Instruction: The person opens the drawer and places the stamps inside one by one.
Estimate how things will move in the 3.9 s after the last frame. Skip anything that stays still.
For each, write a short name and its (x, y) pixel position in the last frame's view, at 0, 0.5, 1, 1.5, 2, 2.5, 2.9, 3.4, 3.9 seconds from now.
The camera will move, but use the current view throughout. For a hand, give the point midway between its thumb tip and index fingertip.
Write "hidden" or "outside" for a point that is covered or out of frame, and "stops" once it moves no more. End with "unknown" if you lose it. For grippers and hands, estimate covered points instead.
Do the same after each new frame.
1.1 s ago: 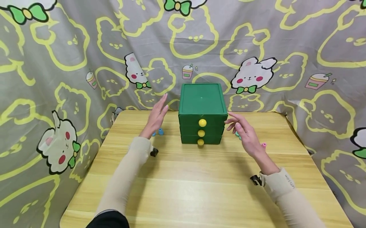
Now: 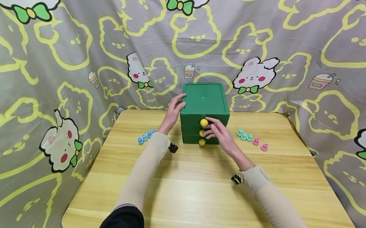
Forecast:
right hand: (209, 121) (205, 121) (203, 122) (204, 122) (204, 123) (204, 125) (204, 128) (204, 130) (204, 134)

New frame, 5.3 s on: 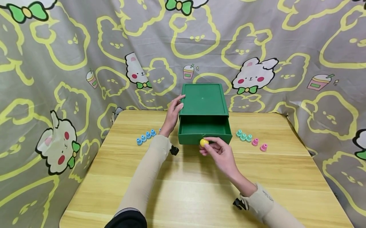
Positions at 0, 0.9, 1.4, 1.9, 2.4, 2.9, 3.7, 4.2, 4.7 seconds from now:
right hand: (205, 143) (205, 150) (205, 153) (205, 157) (205, 158) (206, 159) (224, 149) (252, 128) (263, 128)

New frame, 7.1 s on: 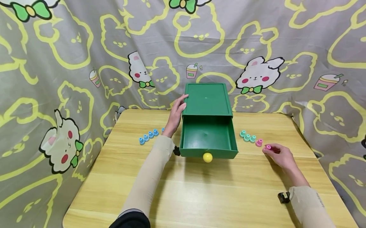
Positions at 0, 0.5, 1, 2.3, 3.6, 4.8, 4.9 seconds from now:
pink stamp: (268, 148) (269, 145) (266, 140) (247, 124) (216, 117) (199, 122) (199, 123)
right hand: (266, 149) (267, 145) (264, 140) (246, 124) (214, 117) (197, 123) (196, 124)

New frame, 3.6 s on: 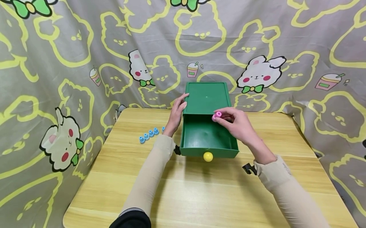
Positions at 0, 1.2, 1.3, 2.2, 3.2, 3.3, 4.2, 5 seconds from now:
pink stamp: (217, 117) (200, 121) (200, 122) (198, 130) stops
right hand: (215, 116) (198, 122) (197, 123) (196, 132) (197, 131) (198, 130) (238, 116) (269, 126)

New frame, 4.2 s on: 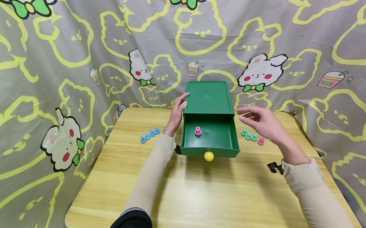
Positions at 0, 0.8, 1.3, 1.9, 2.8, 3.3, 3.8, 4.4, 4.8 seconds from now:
pink stamp: (261, 141) (261, 141) (261, 141) (261, 141) (260, 141) (262, 140) (267, 137) (266, 133) (264, 131)
right hand: (239, 115) (271, 125) (272, 134) (264, 138) (260, 140) (263, 138) (269, 135) (269, 131) (267, 128)

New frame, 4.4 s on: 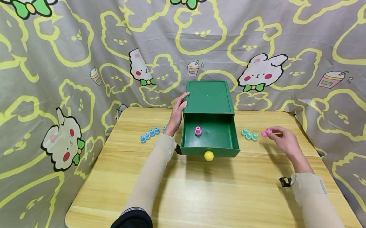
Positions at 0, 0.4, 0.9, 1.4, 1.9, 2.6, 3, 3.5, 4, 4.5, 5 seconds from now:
pink stamp: (266, 132) (264, 130) (261, 127) (258, 122) (248, 120) (231, 120) (229, 119) (220, 120) (213, 126) (211, 128) (211, 132)
right hand: (269, 131) (267, 128) (265, 125) (260, 121) (250, 119) (234, 118) (231, 117) (221, 120) (213, 126) (210, 129) (210, 132)

